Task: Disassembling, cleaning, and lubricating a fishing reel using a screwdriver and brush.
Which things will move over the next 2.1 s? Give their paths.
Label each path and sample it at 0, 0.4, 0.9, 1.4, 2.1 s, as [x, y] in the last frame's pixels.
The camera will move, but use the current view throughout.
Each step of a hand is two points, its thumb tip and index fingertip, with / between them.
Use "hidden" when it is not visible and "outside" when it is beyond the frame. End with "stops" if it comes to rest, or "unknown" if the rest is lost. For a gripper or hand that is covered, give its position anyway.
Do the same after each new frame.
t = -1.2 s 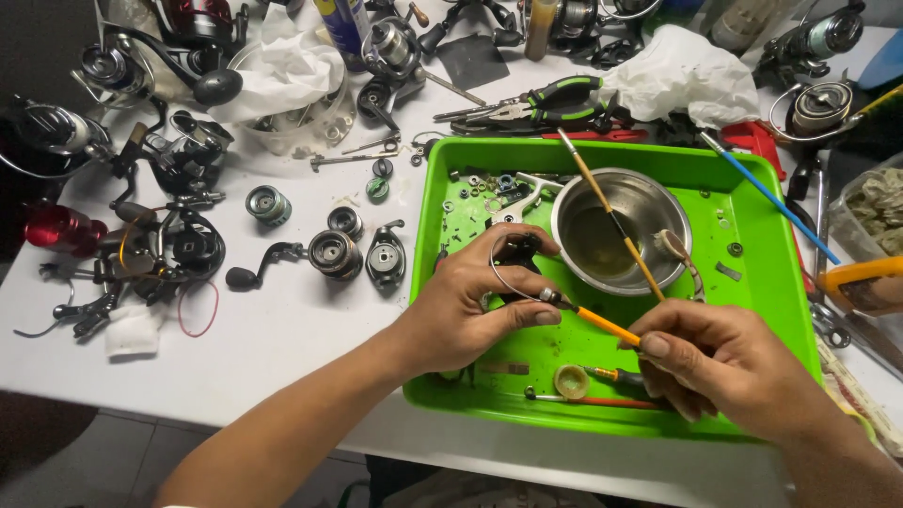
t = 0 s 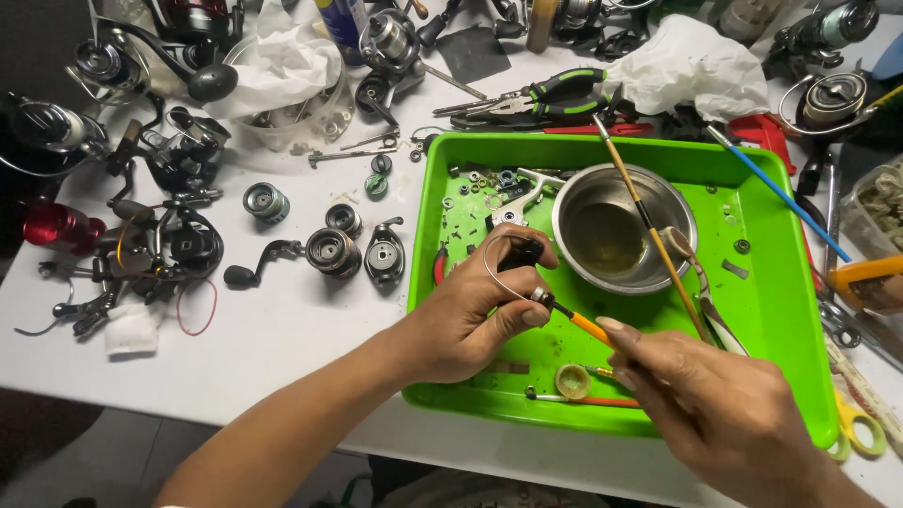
black fishing reel rotor with wire bail: [516, 265] [517, 269] [513, 270] [526, 271] [516, 295]
orange-handled small brush: [595, 332] [590, 334] [587, 336] [619, 329] [762, 209]
left hand: [537, 310]/[541, 313] [542, 315]/[531, 320] [539, 319]/[535, 324] [536, 301]/[551, 323] [499, 248]/[554, 312]
right hand: [622, 379]/[609, 329] [623, 379]/[602, 334] [609, 380]/[596, 342] [630, 372]/[625, 316] [764, 238]/[758, 213]

